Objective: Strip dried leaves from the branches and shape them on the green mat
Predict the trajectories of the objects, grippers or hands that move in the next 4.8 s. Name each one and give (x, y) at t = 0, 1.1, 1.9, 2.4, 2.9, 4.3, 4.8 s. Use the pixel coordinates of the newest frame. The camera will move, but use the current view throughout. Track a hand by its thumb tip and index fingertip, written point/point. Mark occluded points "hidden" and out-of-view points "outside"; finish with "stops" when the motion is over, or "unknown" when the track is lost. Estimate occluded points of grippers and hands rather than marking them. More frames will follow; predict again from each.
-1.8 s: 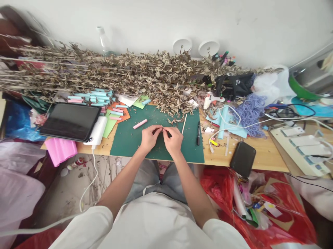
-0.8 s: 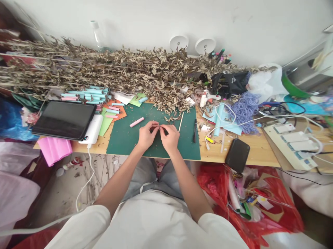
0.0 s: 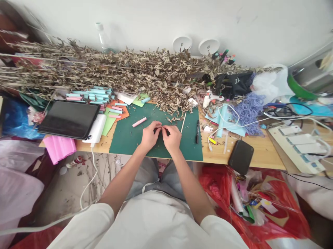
small bunch of dried leaves: hidden hidden hidden hidden (174, 119) (185, 116) (166, 127)
left hand: (160, 129)/(161, 125) (161, 127)/(163, 128) (161, 128)/(164, 129) (161, 127)/(163, 128) (159, 124)/(162, 127) (159, 124)/(162, 124) (157, 117)/(169, 119)
right hand: (164, 128)/(161, 128) (165, 128)/(162, 127) (166, 128)/(163, 128) (164, 132)/(161, 131) (176, 125)/(175, 114) (182, 117)/(179, 113) (163, 128)/(160, 123)

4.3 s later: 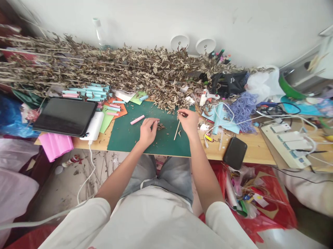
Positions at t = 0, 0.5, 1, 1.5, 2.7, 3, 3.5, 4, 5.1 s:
small bunch of dried leaves: (183, 114) (163, 124) (159, 125) (160, 126) (167, 125) (164, 124) (162, 127) (164, 126) (158, 124)
left hand: (156, 122)/(160, 121) (155, 115)/(167, 116) (156, 117)/(163, 118) (156, 118)/(164, 115) (155, 117)/(162, 116) (161, 120)/(164, 118) (160, 121)/(163, 120) (162, 121)/(162, 122) (162, 124)/(162, 121)
right hand: (179, 115)/(177, 111) (161, 125)/(158, 120) (166, 129)/(163, 125) (160, 129)/(158, 122) (166, 125)/(164, 118) (165, 126)/(162, 120) (162, 127)/(158, 126) (164, 126)/(161, 122) (163, 124)/(161, 123)

